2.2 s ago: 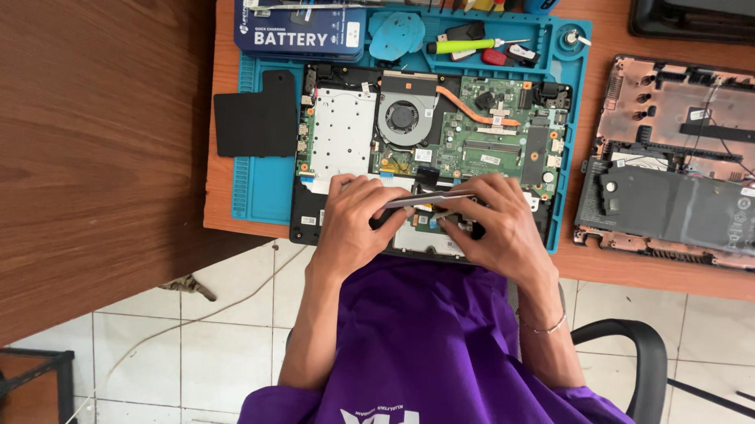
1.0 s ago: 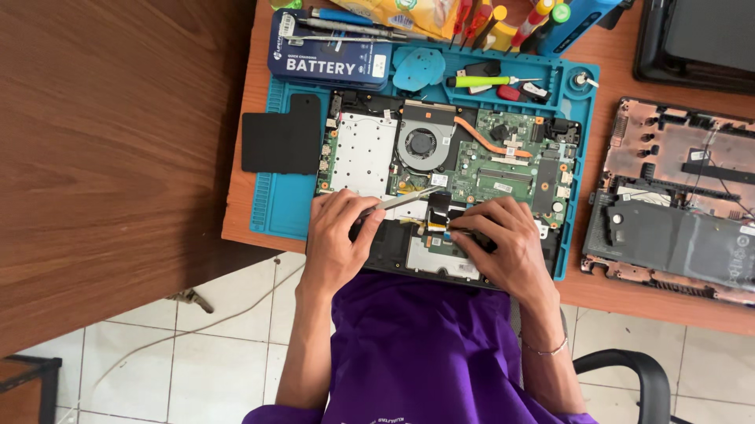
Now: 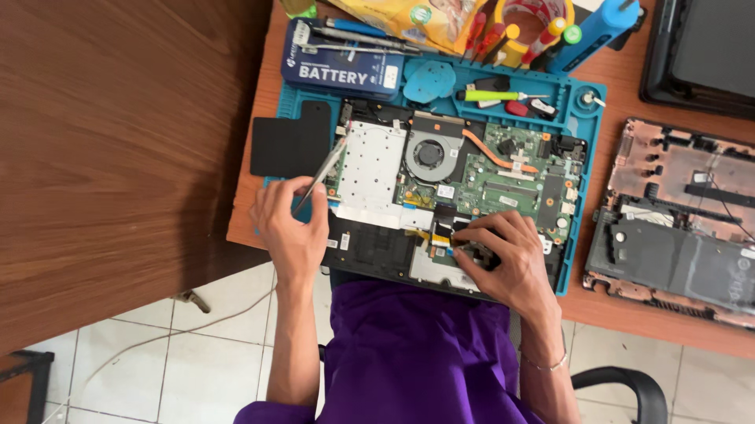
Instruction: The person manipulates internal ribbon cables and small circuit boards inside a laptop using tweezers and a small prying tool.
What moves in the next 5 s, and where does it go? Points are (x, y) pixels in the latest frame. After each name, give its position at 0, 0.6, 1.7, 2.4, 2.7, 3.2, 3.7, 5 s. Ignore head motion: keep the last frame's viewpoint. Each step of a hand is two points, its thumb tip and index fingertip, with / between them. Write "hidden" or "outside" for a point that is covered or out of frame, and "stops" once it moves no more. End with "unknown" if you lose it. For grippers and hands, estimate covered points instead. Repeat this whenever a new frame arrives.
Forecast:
metal tweezers: (321, 174) (301, 178) (312, 186) stops
small lime-green screwdriver: (500, 95) (500, 95) (520, 102) (490, 107) (446, 163) (379, 216) (364, 229) (446, 243)
left hand: (321, 186)/(313, 186) (304, 191)/(290, 187) (476, 113)/(478, 96) (455, 111)/(453, 93) (414, 150)/(408, 138) (370, 216)/(358, 209) (350, 231)/(358, 222) (423, 252)/(420, 249)
right hand: (457, 249)/(458, 237) (464, 244)/(464, 231) (543, 113)/(544, 100) (530, 121)/(535, 115) (488, 191)/(491, 180) (442, 269)/(442, 218) (444, 247)/(448, 228) (446, 250)/(448, 229)

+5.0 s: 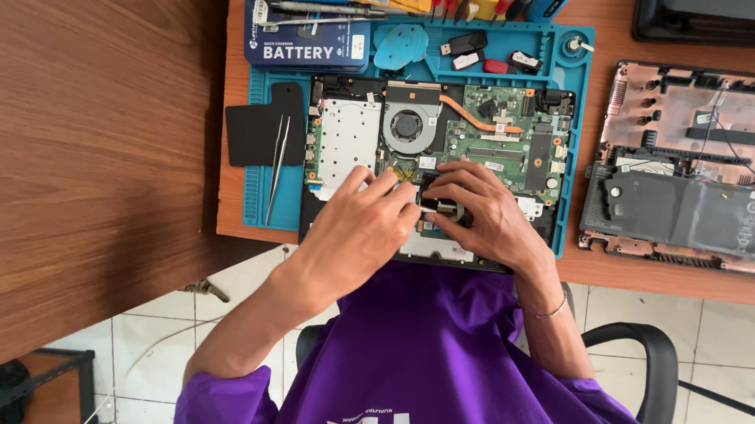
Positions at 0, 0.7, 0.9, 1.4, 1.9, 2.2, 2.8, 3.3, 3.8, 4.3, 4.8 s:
left hand: (399, 221)/(396, 219) (401, 228)/(405, 223) (403, 228)/(407, 223) (415, 224)/(414, 218) (419, 226)/(417, 219) (419, 223)/(417, 220) (419, 219)/(423, 203) (412, 219)/(413, 212) (411, 216)/(410, 210) (408, 226)/(402, 230) (417, 231)/(408, 232)
right hand: (428, 218)/(428, 196) (432, 216)/(429, 193) (432, 216)/(429, 193) (425, 211)/(420, 182) (437, 219)/(426, 192) (430, 216)/(415, 185) (422, 211)/(417, 182) (428, 215)/(417, 185) (420, 212)/(417, 184) (437, 219)/(429, 196) (438, 220)/(428, 198)

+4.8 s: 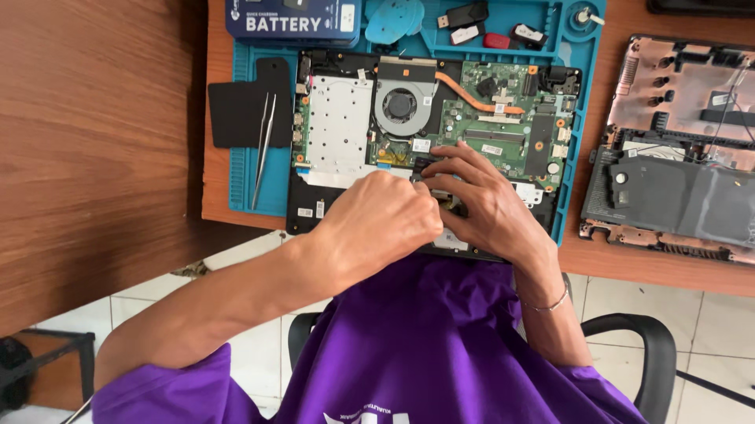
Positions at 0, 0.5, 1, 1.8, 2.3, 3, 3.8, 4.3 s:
small lime-green screwdriver: hidden hidden hidden (346, 201) (368, 208) (429, 210) hidden hidden
left hand: (411, 219)/(402, 220) (399, 211)/(396, 211) (407, 217)/(408, 211) (351, 210)/(334, 207) (371, 215)/(353, 215) (423, 220)/(410, 214) (430, 217)/(432, 217) (452, 227)/(446, 226)
right hand: (435, 208)/(425, 186) (430, 207)/(422, 183) (427, 209)/(420, 185) (410, 194)/(404, 169) (452, 212)/(449, 181) (465, 190)/(467, 176) (473, 197)/(479, 190) (476, 205)/(479, 191)

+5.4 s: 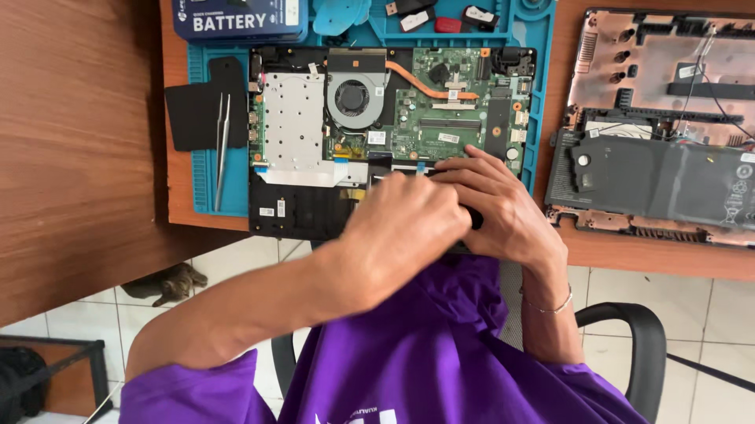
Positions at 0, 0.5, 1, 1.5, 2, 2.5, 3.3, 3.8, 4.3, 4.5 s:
left hand: (430, 221)/(429, 225) (426, 232)/(428, 231) (444, 229)/(433, 234) (448, 228)/(438, 235) (452, 219)/(445, 222) (436, 221)/(438, 227) (445, 232)/(435, 238) (456, 226)/(448, 231) (435, 226)/(435, 229) (442, 233)/(436, 242)
right hand: (457, 226)/(435, 186) (444, 232)/(435, 188) (447, 235)/(441, 185) (449, 229)/(442, 181) (456, 223)/(446, 187) (458, 227)/(444, 188) (449, 236)/(447, 193) (453, 235)/(449, 194) (452, 233)/(446, 187) (450, 237)/(445, 188)

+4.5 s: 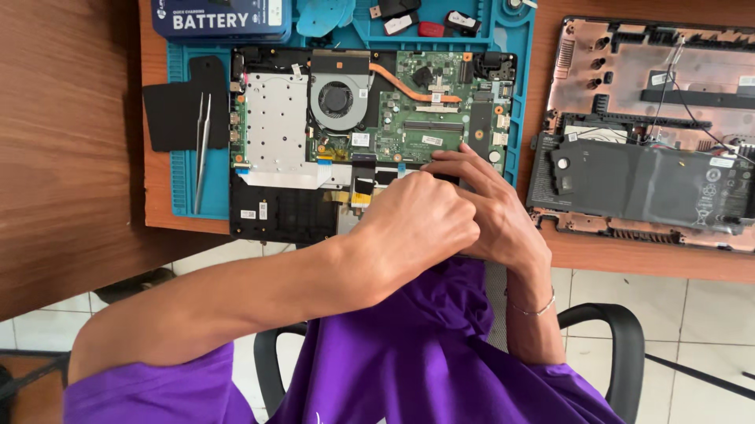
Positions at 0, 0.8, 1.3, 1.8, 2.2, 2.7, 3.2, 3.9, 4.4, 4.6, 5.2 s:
small lime-green screwdriver: hidden hidden hidden hidden (308, 215) (307, 205) (320, 199) hidden hidden hidden hidden
left hand: (424, 233)/(418, 242) (433, 227)/(425, 231) (415, 221)/(413, 227) (334, 214)/(338, 206) (306, 226)/(288, 220) (306, 212)/(292, 207) (316, 203)/(299, 207) (311, 197)/(305, 200) (337, 208)/(331, 210) (331, 203)/(331, 197) (333, 199)/(337, 188)
right hand: (432, 237)/(427, 188) (441, 231)/(431, 193) (441, 221)/(428, 189) (399, 215)/(395, 180) (387, 200)/(380, 180) (339, 195)/(332, 167) (335, 184)/(334, 163) (351, 193)/(349, 167) (375, 198)/(367, 172) stops

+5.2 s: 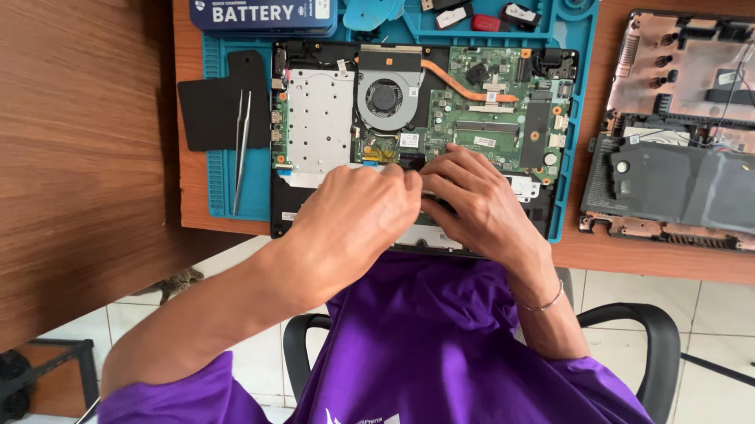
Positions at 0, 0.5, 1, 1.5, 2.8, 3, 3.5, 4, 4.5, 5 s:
small lime-green screwdriver: hidden hidden hidden hidden (319, 210) (265, 202) (214, 169) (245, 167) stops
left hand: (381, 207)/(386, 196) (397, 219)/(390, 224) (404, 210)/(396, 214) (400, 206)/(393, 210) (348, 208)/(334, 205) (295, 192)/(288, 192) (229, 159)/(219, 164) (257, 166)/(244, 177) (333, 187)/(312, 176) (401, 215)/(392, 197)
right hand: (420, 204)/(420, 182) (432, 207)/(418, 181) (425, 208)/(421, 184) (421, 207)/(418, 181) (419, 202)/(414, 179) (415, 205)/(412, 183) (410, 255)/(406, 219) (413, 257)/(415, 230) (422, 214)/(423, 194) (447, 215)/(454, 169)

